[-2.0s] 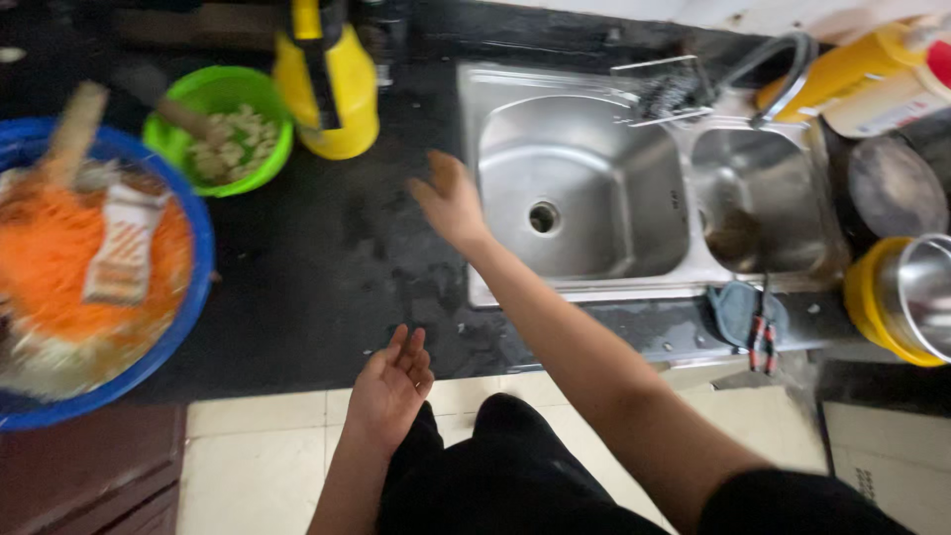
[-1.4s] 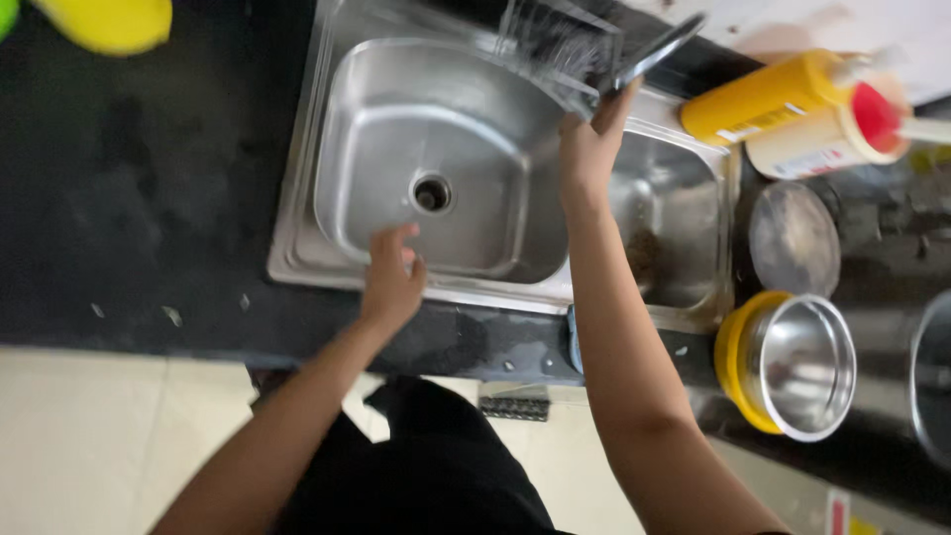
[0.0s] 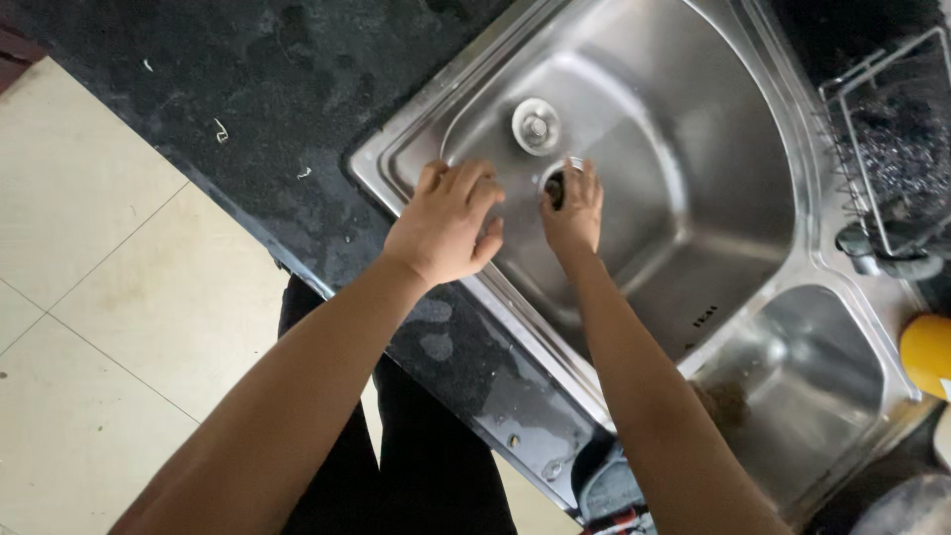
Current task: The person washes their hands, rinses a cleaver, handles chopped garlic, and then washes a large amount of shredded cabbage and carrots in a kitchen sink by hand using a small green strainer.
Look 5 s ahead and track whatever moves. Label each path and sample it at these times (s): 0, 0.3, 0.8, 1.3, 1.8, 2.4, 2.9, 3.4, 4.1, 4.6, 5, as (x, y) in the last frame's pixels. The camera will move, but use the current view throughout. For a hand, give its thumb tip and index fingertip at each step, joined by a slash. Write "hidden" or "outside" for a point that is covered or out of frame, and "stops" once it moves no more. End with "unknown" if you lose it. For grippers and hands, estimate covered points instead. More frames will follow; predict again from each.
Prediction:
round metal sink stopper: (536, 126) (529, 113) (567, 169) (569, 161) outside stops
curved chrome faucet: hidden hidden hidden hidden outside (919, 222) stops
left hand: (495, 224)/(491, 196) (495, 224)/(492, 197) (494, 211)/(490, 184) (493, 207)/(487, 177) (503, 236)/(516, 208) (771, 217)/(755, 214) (739, 283)/(711, 264) (658, 323)/(632, 283) (449, 220)/(445, 134) unknown
right hand: (545, 199)/(569, 160) (504, 151)/(521, 111) (529, 204)/(557, 174) (538, 198)/(558, 174) (867, 241)/(844, 229) (779, 232)/(770, 221) (744, 236)/(735, 205) (642, 309)/(624, 273) (532, 233)/(520, 219) outside outside

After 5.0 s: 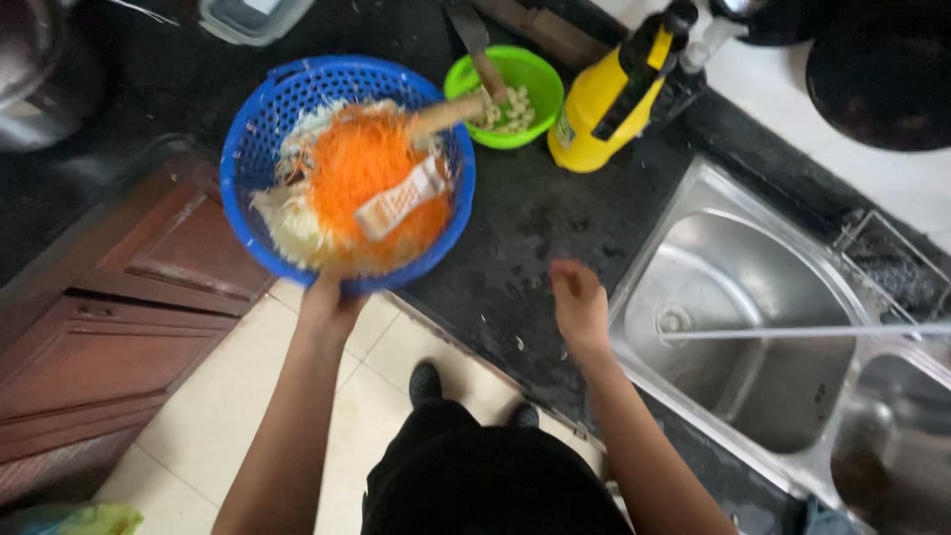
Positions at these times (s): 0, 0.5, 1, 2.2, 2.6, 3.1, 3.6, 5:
blue plastic colander: (348, 174) (425, 215) (467, 188) (445, 181) stops
shredded cabbage and carrots: (357, 186) (422, 226) (471, 205) (455, 197) stops
white hand grater: (401, 199) (463, 273) (587, 259) (749, 374) (735, 394) (678, 323) (743, 400) (393, 251)
wooden-handled slicing cleaver: (434, 119) (434, 119) (434, 119) (434, 119) (434, 119) (434, 119) (434, 119) (474, 166)
left hand: (351, 260)/(347, 240) (380, 308)/(380, 287) (428, 286)/(435, 276) (539, 339)/(552, 332) (542, 342)/(555, 338) (534, 333)/(546, 330) (526, 320)/(533, 321) (384, 237)/(401, 237)
right hand: (559, 281)/(554, 266) (497, 261)/(503, 231) (622, 293)/(627, 282) (780, 370)/(786, 385) (768, 385)/(774, 412) (713, 330)/(704, 336) (771, 393)/(774, 401) (539, 198)/(556, 173)

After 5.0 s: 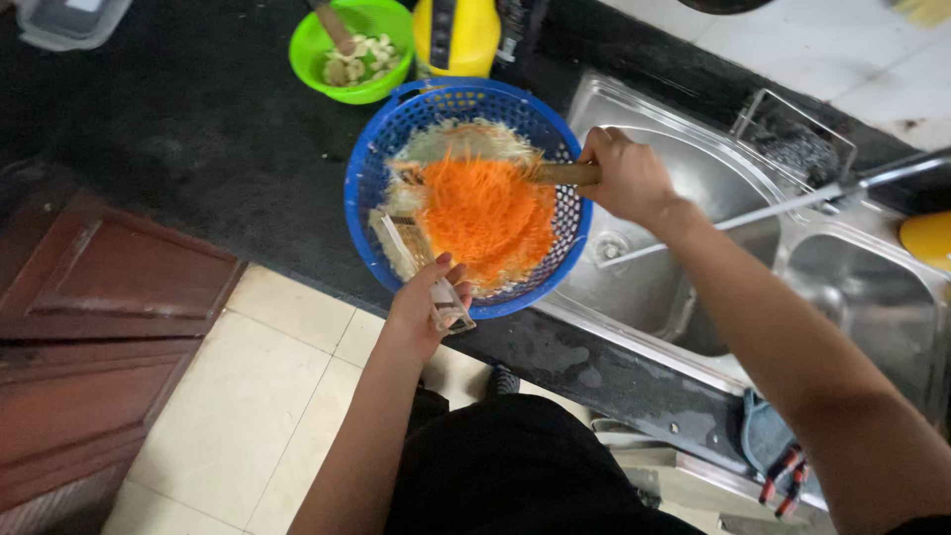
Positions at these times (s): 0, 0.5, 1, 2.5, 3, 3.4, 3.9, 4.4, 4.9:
white hand grater: (421, 270) (467, 275) (481, 277) (517, 291) (518, 292) (517, 293) (522, 295) (522, 299) (511, 295)
wooden-handled slicing cleaver: (528, 174) (577, 174) (659, 241) (647, 227) (663, 229) (657, 235) (633, 238) (636, 224) (696, 184)
left hand: (438, 266)/(448, 259) (482, 272)/(490, 266) (497, 277)/(508, 272) (533, 289)/(540, 283) (533, 290)/(542, 284) (533, 290)/(541, 283) (536, 293)/(544, 285) (537, 299)/(543, 290) (524, 288)/(533, 277)
right hand: (578, 184)/(589, 156) (631, 277)/(657, 245) (670, 273)/(662, 282) (671, 276)/(668, 270) (672, 278)/(680, 265) (692, 293)/(680, 263) (680, 304)/(661, 269) (663, 287)/(669, 267) (667, 319)/(662, 287)

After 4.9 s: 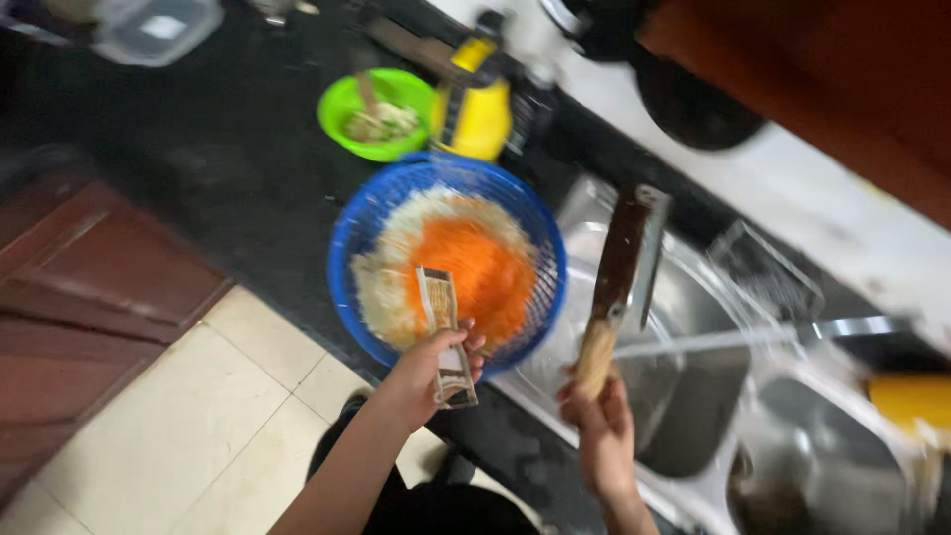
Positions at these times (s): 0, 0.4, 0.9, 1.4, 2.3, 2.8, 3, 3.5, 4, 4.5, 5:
white hand grater: (444, 336) (325, 272) (159, 227) (123, 136) (95, 112) (97, 112) (103, 116) (131, 128) (109, 121) (119, 125) (108, 128)
wooden-handled slicing cleaver: (624, 275) (402, 232) (243, 76) outside outside hidden hidden hidden hidden hidden hidden
wooden-handled kitchen knife: (366, 86) (366, 86) (366, 86) (366, 86) (366, 86) (366, 86) (366, 86) (324, 59) (241, 69) outside outside
left hand: (457, 331)/(469, 325) (313, 262)/(330, 253) (120, 205)/(150, 205) (50, 97)/(100, 110) (24, 67)/(73, 83) (29, 64)/(82, 83) (37, 69)/(90, 86) (73, 87)/(104, 109) (47, 83)/(67, 104) (53, 84)/(83, 106) (45, 84)/(80, 98)
right hand: (578, 391)/(582, 362) (406, 341)/(423, 335) (181, 169)/(210, 166) outside outside outside outside (285, 81)/(316, 92) (191, 107)/(221, 108) outside outside

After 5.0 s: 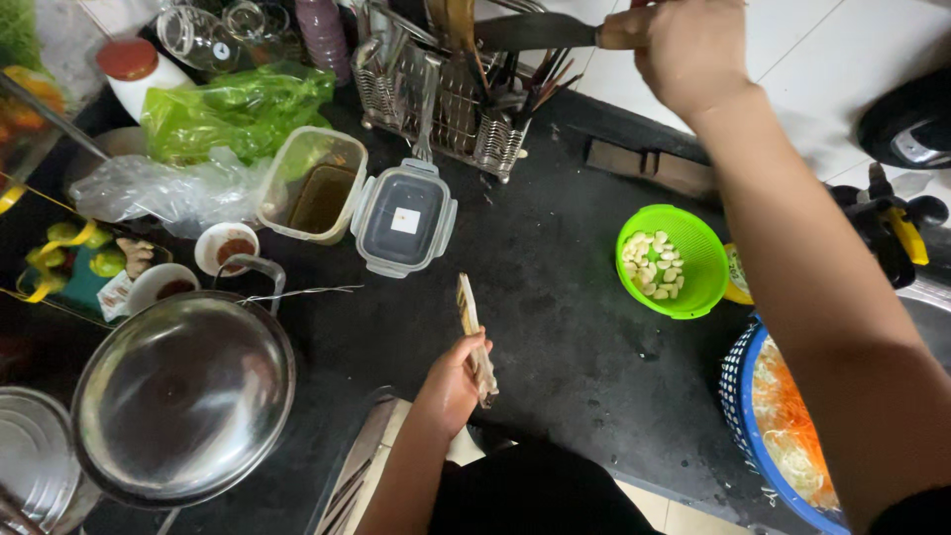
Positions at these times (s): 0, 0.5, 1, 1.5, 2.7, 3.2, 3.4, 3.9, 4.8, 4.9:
blue plastic colander: (788, 424) (788, 424) (788, 424) (788, 424) (788, 424) (788, 424) (788, 424) (788, 424) outside outside
shredded cabbage and carrots: (791, 424) (791, 424) (791, 424) (791, 424) (791, 424) (791, 424) (791, 424) (791, 424) (895, 462) (931, 472)
white hand grater: (475, 339) (485, 337) (480, 346) (470, 358) (528, 218) (483, 239) (474, 211) (474, 211) hidden hidden
wooden-handled kitchen knife: (557, 31) hidden hidden hidden (496, 34) (496, 34) hidden hidden hidden hidden
small piece of ginger: hidden hidden (537, 171) (543, 175) hidden (566, 205) stops
left hand: (475, 337)/(484, 332) (488, 335)/(495, 330) (497, 357)/(497, 339) (477, 351)/(485, 346) (485, 355)/(487, 312) (451, 413)/(436, 374) (464, 417)/(450, 375) (629, 465)/(636, 431) (808, 417)/(803, 392) (920, 434)/(895, 394)

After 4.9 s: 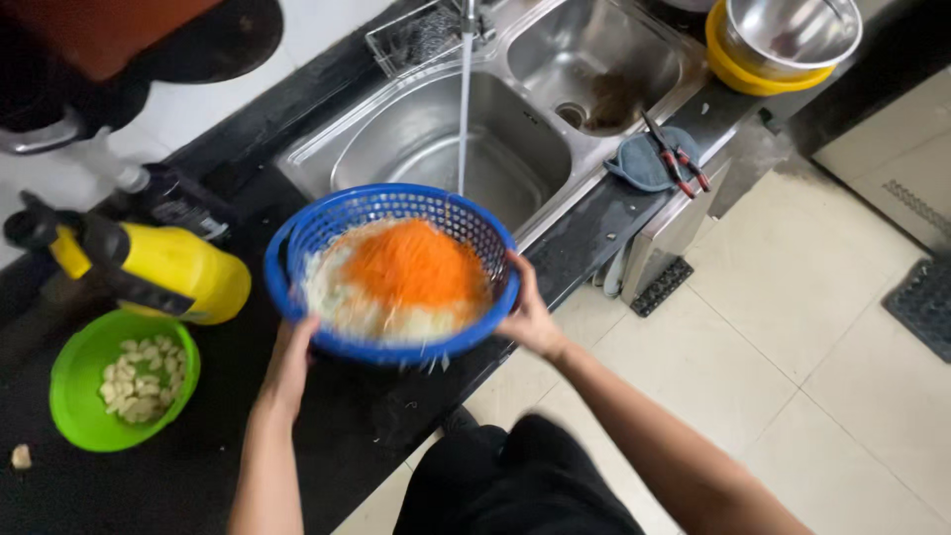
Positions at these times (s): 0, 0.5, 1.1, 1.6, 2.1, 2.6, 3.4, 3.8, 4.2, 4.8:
blue plastic colander: (394, 273) (423, 198) (429, 188) (410, 205) (556, 247) (604, 65) (598, 35) stops
shredded cabbage and carrots: (398, 279) (477, 157) (517, 140) stops
red and black kitchen scissors: (672, 153) (672, 153) (672, 153) (672, 153) (672, 153) (672, 153) (718, 48) (737, 25) (740, 7) hidden
blue-gray cloth pot holder: (652, 159) (652, 159) (652, 159) (652, 159) (652, 159) (652, 159) (700, 68) (718, 34) (713, 16) hidden
left hand: (310, 323)/(302, 294) (434, 98)/(403, 91) (456, 54)/(431, 50) (467, 37)/(436, 37) (546, 118)/(538, 148) (710, 94)/(685, 94) (715, 71)/(693, 70) (698, 77)/(675, 79) (619, 130)/(596, 133) (439, 184)/(421, 185)
right hand: (480, 323)/(513, 253) (549, 142)/(541, 164) (564, 114)/(554, 131) (569, 123)/(563, 139) (746, 65)/(733, 77) (707, 49)/(723, 18) (716, 70)/(724, 40) (732, 52)/(731, 34) (692, 72)/(699, 35) (461, 52)/(453, 61)

